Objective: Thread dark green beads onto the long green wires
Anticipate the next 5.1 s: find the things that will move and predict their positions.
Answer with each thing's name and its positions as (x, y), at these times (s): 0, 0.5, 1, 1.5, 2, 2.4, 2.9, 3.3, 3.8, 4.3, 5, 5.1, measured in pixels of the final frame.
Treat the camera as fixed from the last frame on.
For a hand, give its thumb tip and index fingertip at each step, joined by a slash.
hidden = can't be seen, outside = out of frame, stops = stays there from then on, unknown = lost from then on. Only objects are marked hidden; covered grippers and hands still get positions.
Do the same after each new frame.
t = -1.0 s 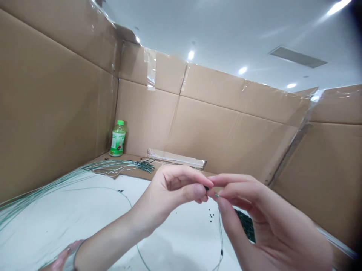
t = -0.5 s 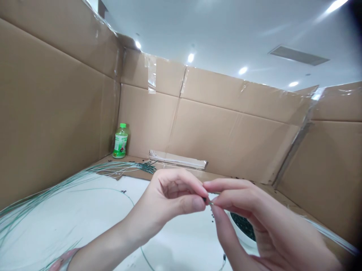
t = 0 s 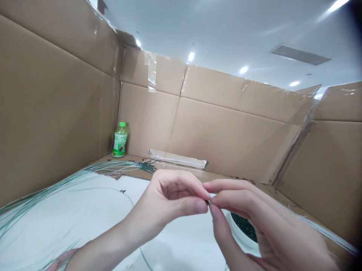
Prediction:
long green wire: (145, 258) (143, 258) (137, 262) (136, 263) (137, 263) (138, 262) (135, 262) (131, 264) (131, 264) (131, 264) (133, 264) (134, 268)
dark green bead: (208, 202) (202, 198) (203, 198) (203, 194) (203, 194) (203, 194) (199, 191) stops
left hand: (213, 207)/(212, 200) (204, 201)/(210, 200) (201, 200)/(209, 197) (207, 194)/(209, 193) (207, 194)/(211, 194) (200, 194)/(211, 196) (201, 191)/(203, 193) (201, 187)/(201, 191) (201, 185)/(201, 189) (202, 185)/(201, 189) (199, 191)/(202, 196) (199, 189)/(201, 194)
right hand: (215, 205)/(212, 213) (212, 205)/(204, 206) (212, 204)/(205, 207) (212, 200)/(208, 205) (214, 201)/(209, 205) (216, 202)/(209, 205) (207, 195)/(207, 205) (209, 197)/(207, 201) (211, 191)/(210, 198) (210, 192)/(209, 200) (208, 198)/(204, 203) (207, 196)/(204, 202)

